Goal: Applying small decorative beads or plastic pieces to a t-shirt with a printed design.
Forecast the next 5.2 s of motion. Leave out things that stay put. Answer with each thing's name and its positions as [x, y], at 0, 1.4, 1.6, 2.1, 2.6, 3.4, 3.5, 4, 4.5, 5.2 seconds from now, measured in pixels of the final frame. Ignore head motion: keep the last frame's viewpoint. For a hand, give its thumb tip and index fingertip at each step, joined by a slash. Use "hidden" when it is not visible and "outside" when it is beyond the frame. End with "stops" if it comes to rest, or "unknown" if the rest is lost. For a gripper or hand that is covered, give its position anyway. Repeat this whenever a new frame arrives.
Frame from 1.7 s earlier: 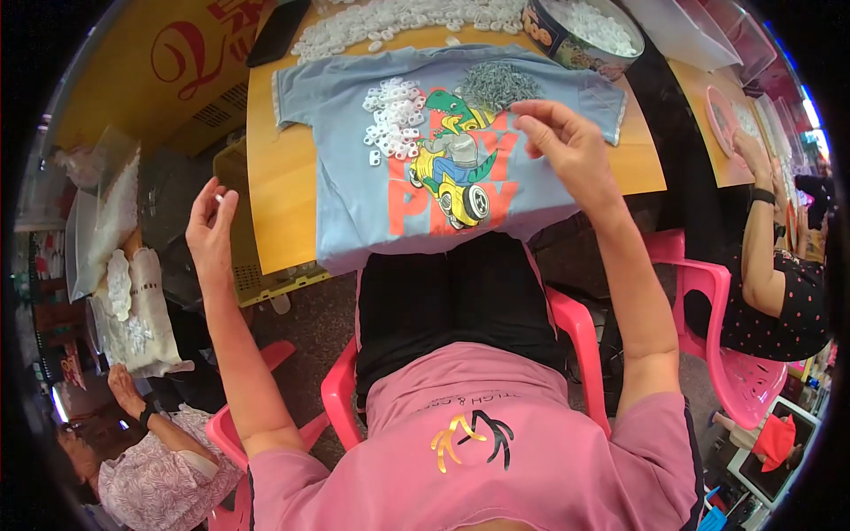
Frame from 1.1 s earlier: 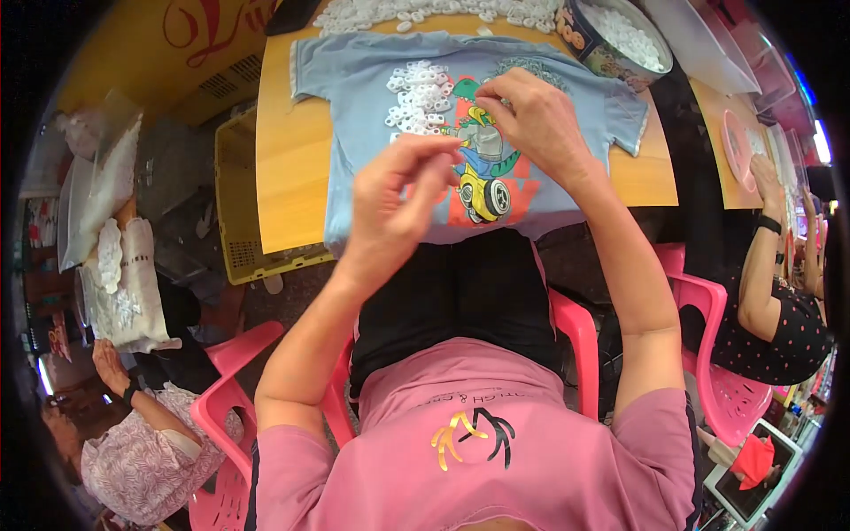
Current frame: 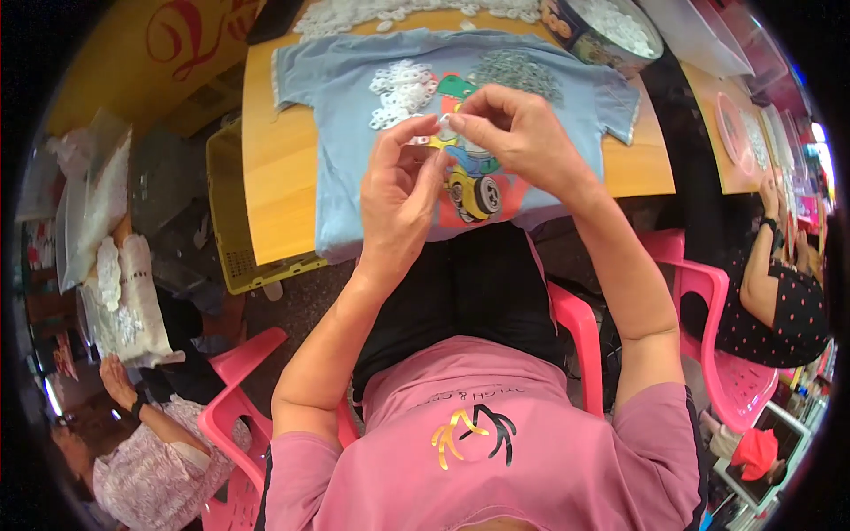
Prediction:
small white plastic insert with holes: [445, 122] [474, 151] [468, 143] [460, 135] [460, 134] [460, 135] [463, 133] [458, 136] [459, 132] [456, 145]
tiny grey metal spring: hidden hidden hidden [540, 111] [476, 122] [467, 130] [470, 129] [470, 127] [471, 126] hidden
left hand: [448, 159]/[443, 130] [469, 158]/[472, 146] [462, 151]/[466, 140] [453, 141]/[457, 131] [456, 139]/[457, 134] [459, 140]/[459, 140] [458, 139]/[459, 139] [458, 142]/[458, 141] [457, 138]/[458, 140] [459, 152]/[458, 153]
right hand: [459, 121]/[466, 121] [537, 109]/[540, 100] [540, 111]/[544, 102] [549, 112]/[547, 102] [491, 121]/[478, 119] [478, 124]/[470, 128] [477, 124]/[471, 127] [468, 131]/[467, 131] [483, 119]/[478, 122] [466, 139]/[476, 133]

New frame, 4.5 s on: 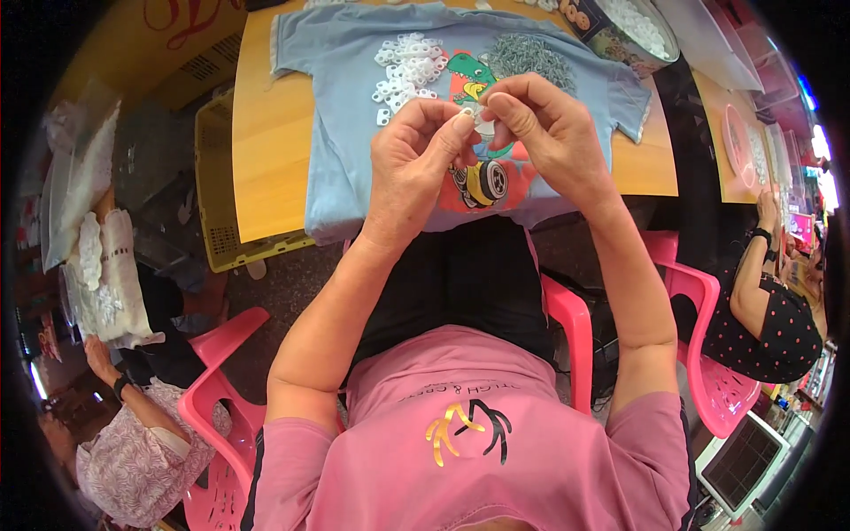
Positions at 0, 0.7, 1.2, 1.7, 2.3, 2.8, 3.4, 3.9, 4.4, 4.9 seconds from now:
white oval plastic shell: hidden hidden hidden hidden [453, 38] [486, 107] [494, 106] [492, 108] [487, 109] [472, 107]
right hand: [495, 101]/[488, 104] [475, 121]/[486, 115] [464, 68]/[468, 64] [403, 4]/outside [466, 34]/[451, 30] [494, 109]/[485, 82] [503, 117]/[494, 95] [509, 119]/[498, 101] [501, 121]/[494, 98] [487, 121]/[483, 99]

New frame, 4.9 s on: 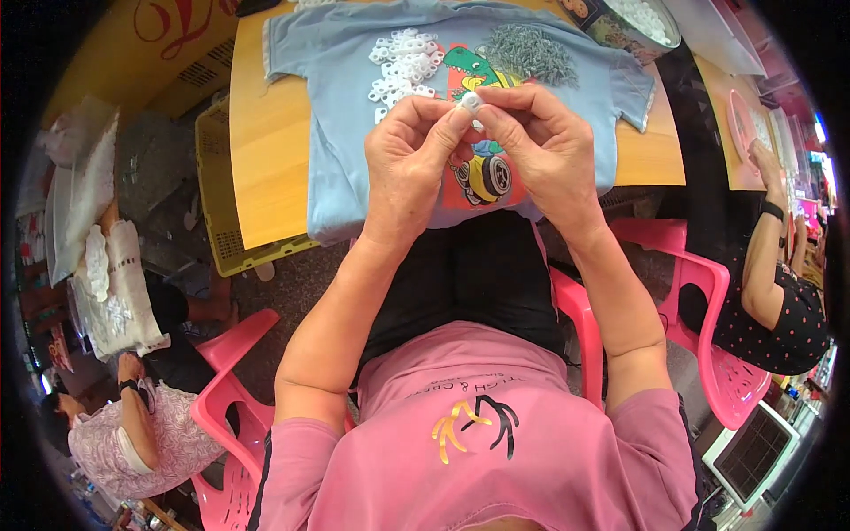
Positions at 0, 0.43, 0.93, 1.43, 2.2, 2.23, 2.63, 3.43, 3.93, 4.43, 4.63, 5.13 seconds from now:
white oval plastic shell: [470, 101] [481, 102] [427, 150] [375, 166] hidden hidden hidden hidden hidden hidden hidden hidden
small white plastic insert with holes: hidden hidden hidden hidden hidden hidden hidden [457, 95] [449, 109] [451, 99] [454, 105] [424, 86]
left hand: [464, 110]/[463, 115] [464, 105]/[473, 83] [428, 160]/[479, 146] [362, 179]/[420, 167] [281, 151]/[270, 119] [307, 147]/[300, 113] [380, 138]/[384, 112] [378, 127]/[385, 110] [443, 128]/[441, 113] [447, 126]/[443, 106] [449, 132]/[446, 112] [419, 101]/[420, 92]
right hand: [486, 115]/[481, 93] [504, 102]/[497, 62] [465, 159]/[445, 77] [405, 173]/[397, 86] [451, 111]/[456, 100] [439, 109]/[444, 98] [432, 112]/[439, 101] [473, 89]/[458, 81] [470, 109]/[452, 93] [472, 106]/[458, 102] [478, 110]/[466, 102] [441, 91]/[435, 89]

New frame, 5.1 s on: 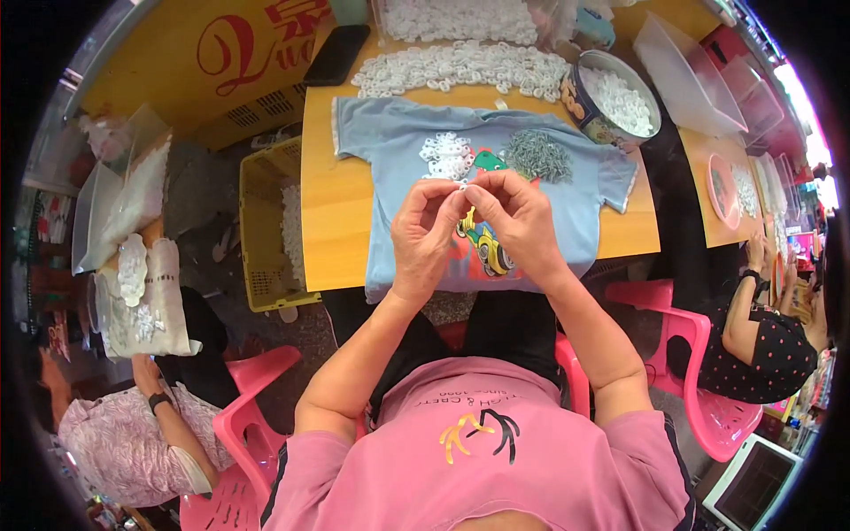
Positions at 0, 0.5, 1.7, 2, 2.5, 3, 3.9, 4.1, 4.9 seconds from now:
small white plastic insert with holes: [462, 186] [494, 206] [512, 224] [513, 224] [511, 220] [509, 217] [506, 212] [508, 213] [502, 206]
left hand: [458, 197]/[459, 189] [488, 209]/[487, 203] [507, 227]/[505, 220] stops
right hand: [474, 192]/[469, 188] [529, 196]/[528, 188] [521, 189]/[521, 181] [530, 181]/[531, 176] [513, 182]/[515, 176] [511, 176]/[517, 173] [516, 174]/[518, 169] [509, 179]/[512, 177] [518, 182]/[513, 169]

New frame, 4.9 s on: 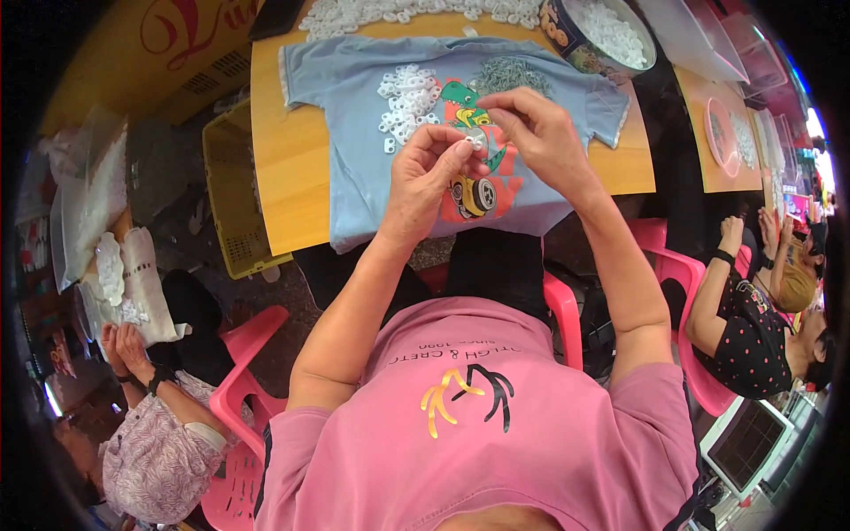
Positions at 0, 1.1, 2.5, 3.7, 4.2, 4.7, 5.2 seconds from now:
tiny grey metal spring: [478, 108] [472, 133] hidden hidden hidden hidden hidden
right hand: [493, 115]/[487, 100] [480, 136]/[476, 136] [485, 136]/[493, 131] [476, 144]/[486, 137] [483, 134]/[490, 127] [409, 16]/[411, 8] [421, 27]/[423, 20]

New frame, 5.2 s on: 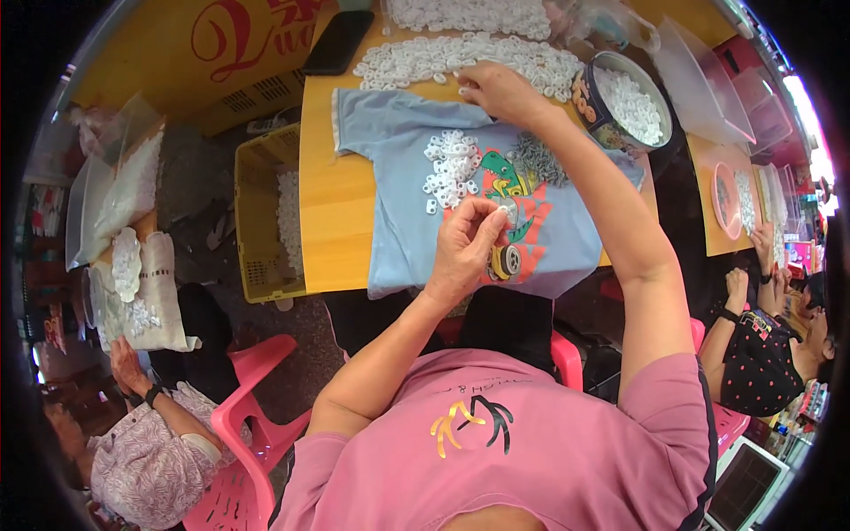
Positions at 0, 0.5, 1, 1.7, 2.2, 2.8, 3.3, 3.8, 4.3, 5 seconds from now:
white oval plastic shell: hidden [519, 178] [519, 200] [511, 198] [503, 196] [501, 193] [502, 220] [442, 233] [244, 198] hidden
left hand: [501, 215]/[502, 217] [495, 210]/[496, 212] [500, 213]/[498, 213] [499, 212]/[498, 211] [498, 210]/[497, 209] [492, 202]/[497, 198] [505, 230]/[527, 205] [446, 249]/[475, 229] [262, 196]/[246, 178] [459, 222]/[467, 200]
right hand: [464, 91]/[466, 83] [527, 181]/[515, 169] [532, 204]/[519, 192] [522, 207]/[517, 192] [513, 207]/[512, 194] [512, 201]/[509, 184] [521, 224]/[524, 173] [464, 240]/[469, 176] [524, 185]/[517, 166] [475, 185]/[482, 176]

